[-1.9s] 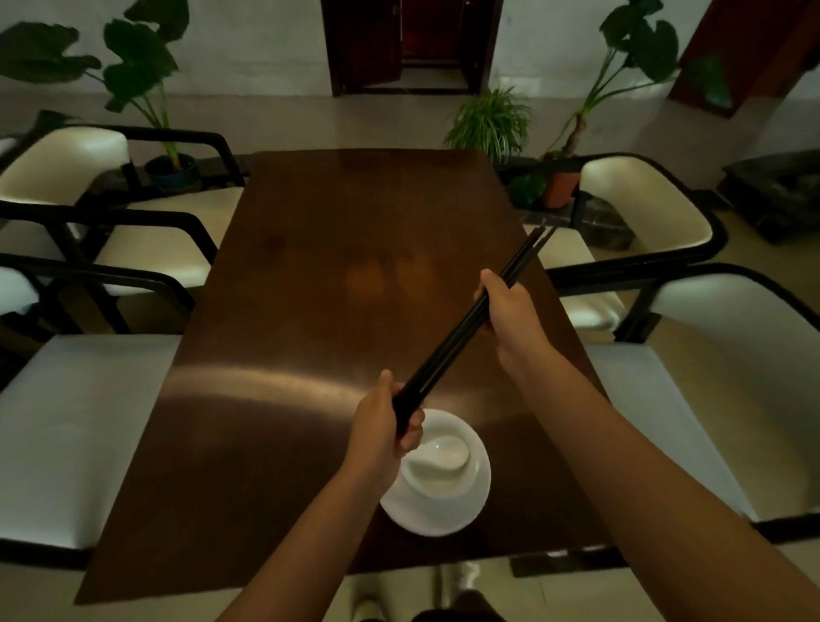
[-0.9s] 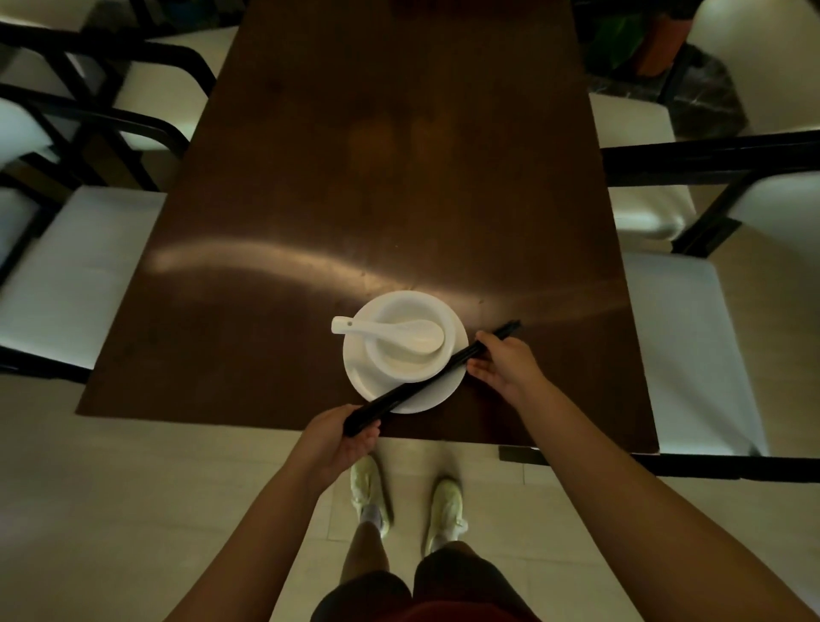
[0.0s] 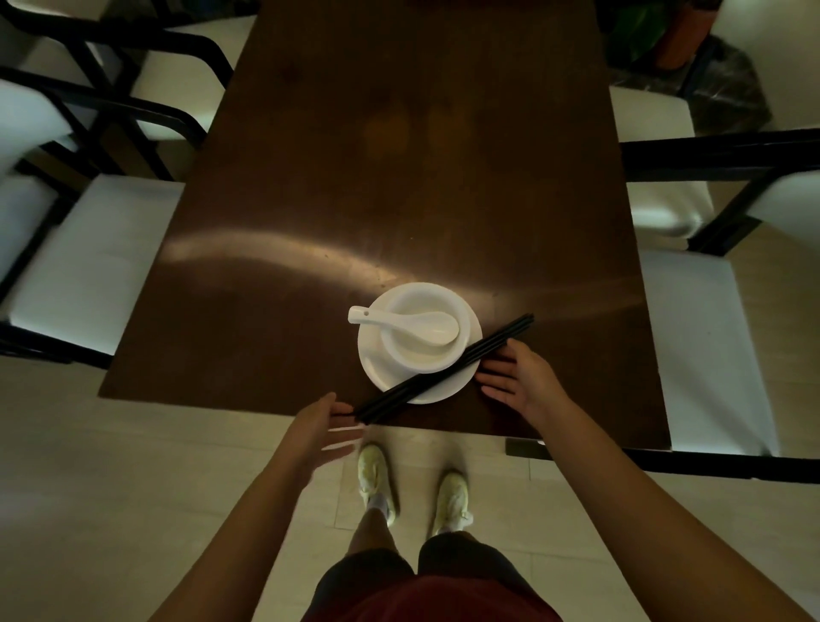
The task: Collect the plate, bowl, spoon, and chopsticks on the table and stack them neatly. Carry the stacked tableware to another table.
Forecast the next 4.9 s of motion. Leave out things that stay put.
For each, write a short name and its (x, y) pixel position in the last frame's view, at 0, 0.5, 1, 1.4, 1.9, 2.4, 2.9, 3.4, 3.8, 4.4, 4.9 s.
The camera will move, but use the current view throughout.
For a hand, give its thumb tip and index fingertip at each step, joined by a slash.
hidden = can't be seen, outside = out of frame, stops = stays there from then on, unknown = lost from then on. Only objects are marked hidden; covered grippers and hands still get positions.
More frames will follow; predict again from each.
bundle of black chopsticks: (443, 371) (445, 376) (447, 378) (493, 395) (775, 561) outside outside hidden hidden hidden hidden
white ceramic spoon: (407, 323) (404, 318) (410, 316) (468, 328) outside outside hidden hidden hidden hidden hidden
small white bowl: (424, 328) (425, 327) (428, 328) (484, 341) outside outside hidden hidden hidden hidden hidden
round white plate: (419, 345) (417, 343) (419, 343) (469, 354) (784, 523) outside outside hidden hidden hidden hidden
left hand: (329, 396)/(348, 409) (359, 316)/(362, 311) (377, 321)/(389, 313) (429, 325)/(442, 319) (701, 451)/(712, 451) outside outside unknown
right hand: (504, 342)/(489, 350) (462, 379)/(458, 373) (468, 381)/(465, 370) (523, 403)/(519, 390) outside outside outside unknown

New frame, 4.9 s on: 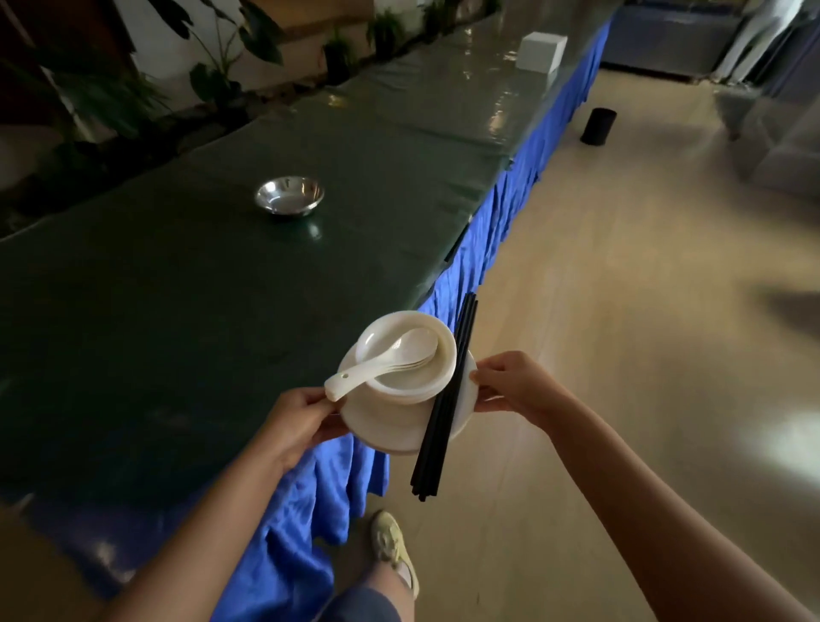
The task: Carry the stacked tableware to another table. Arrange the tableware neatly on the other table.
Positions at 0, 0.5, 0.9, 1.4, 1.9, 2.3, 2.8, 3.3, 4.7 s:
bundle of black chopsticks: (448, 396) (395, 289) (336, 260) (275, 300) (262, 326) (268, 329) (269, 328) (276, 294) (73, 369)
white ceramic spoon: (386, 360) (346, 267) (294, 252) (231, 303) (218, 334) (230, 340) stops
small white bowl: (405, 357) (359, 270) (300, 255) (234, 303) (227, 332) (236, 338) stops
round white plate: (407, 390) (363, 300) (310, 282) (251, 328) (242, 355) stops
left hand: (348, 399)/(358, 401) (318, 302)/(324, 299) (281, 296)/(282, 290) (232, 349)/(229, 343) (222, 378)/(213, 372) (220, 386)/(215, 385) (281, 363)/(292, 354) (301, 317)/(303, 305) (95, 388)/(76, 395)
right hand: (474, 380)/(465, 385) (410, 277)/(411, 287) (339, 248)/(336, 248) (274, 283)/(268, 290) (266, 314)/(261, 320) (271, 316)/(269, 321) (240, 295)/(237, 305) (235, 271)/(230, 270) (38, 339)/(46, 336)

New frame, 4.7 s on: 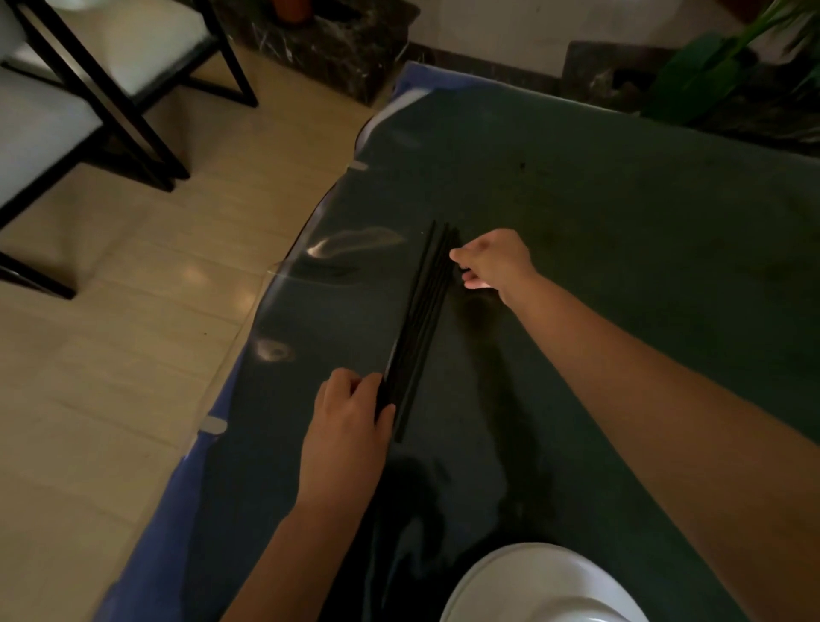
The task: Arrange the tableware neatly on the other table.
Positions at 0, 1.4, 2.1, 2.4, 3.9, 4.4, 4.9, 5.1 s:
white ceramic spoon: (602, 619) (602, 619) (602, 619) outside (501, 332) (517, 343) stops
small white bowl: (577, 610) (577, 610) (577, 610) (577, 610) (577, 610) (577, 610) (577, 610) outside
left hand: (389, 400)/(376, 375) (410, 433)/(408, 396) outside outside (499, 373)/(503, 374) (516, 402)/(491, 360) outside outside
right hand: (452, 255)/(460, 258) (430, 249)/(435, 221) (588, 565)/(565, 524) outside (532, 304)/(524, 290) (572, 325)/(567, 304) outside outside

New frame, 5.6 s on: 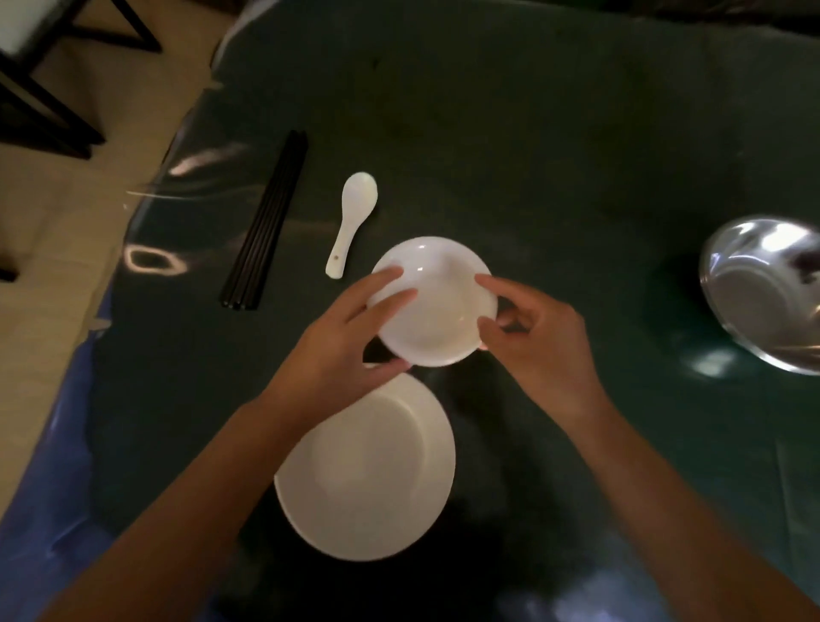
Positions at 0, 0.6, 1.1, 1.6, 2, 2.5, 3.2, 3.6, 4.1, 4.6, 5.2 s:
small white bowl: (432, 301) (461, 235) stops
round white plate: (365, 462) (365, 462) (365, 462) (368, 457) (423, 437) (578, 367) (575, 358) (593, 285) (591, 283) (587, 259) (594, 250)
left hand: (407, 355)/(410, 281) (436, 280)/(441, 222) (344, 333)/(348, 301) (290, 456)/(298, 428) (358, 421)/(369, 399) (515, 349)/(532, 353) (537, 434)/(565, 413) (560, 359)/(584, 332) (552, 344)/(569, 323) (544, 321)/(562, 299) (528, 253)/(524, 227)
right hand: (478, 316)/(476, 268) (499, 249)/(494, 218) (481, 358)/(487, 319) (443, 453)/(439, 425) (514, 436)/(502, 413) (646, 385)/(640, 366) (628, 415)/(630, 405) (647, 337)/(637, 333) (625, 356)/(624, 332) (613, 338)/(614, 314) (584, 284)/(591, 257)

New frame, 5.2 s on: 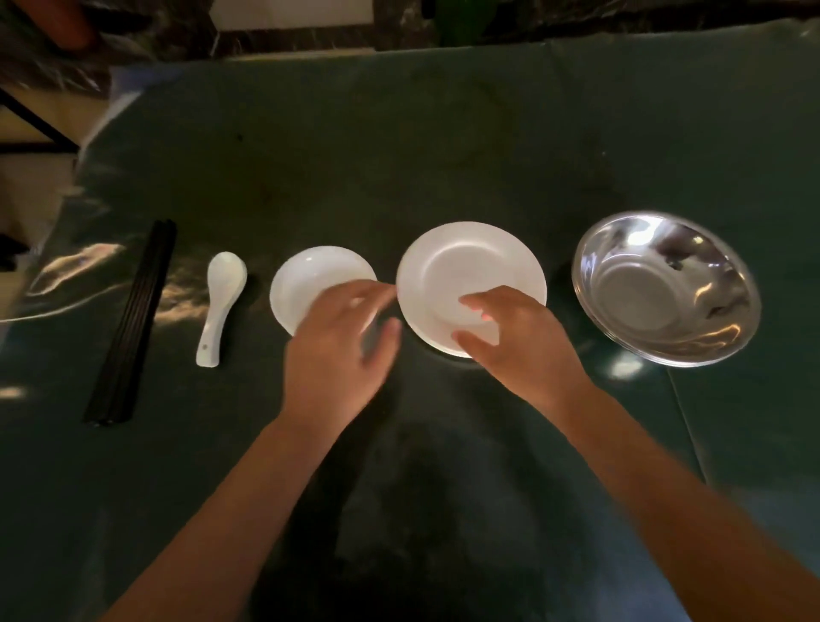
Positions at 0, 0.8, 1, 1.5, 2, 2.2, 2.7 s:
bundle of black chopsticks: (135, 322) (135, 322) (135, 322) (135, 322) (135, 322) (134, 317) (171, 318)
small white bowl: (318, 287) (324, 293) (325, 306) (325, 306) (325, 306) (325, 306) hidden
left hand: (370, 312)/(366, 284) (275, 294)/(285, 294) (234, 302)/(225, 279) (225, 371)/(226, 336) (159, 384)/(152, 337) (126, 424)/(142, 373) (137, 414)/(152, 379)
right hand: (450, 324)/(456, 294) (367, 281)/(367, 282) (363, 249)/(378, 238) (231, 258)/(224, 251) (203, 211)/(206, 200) (171, 201)/(163, 185) (164, 222)/(166, 221)

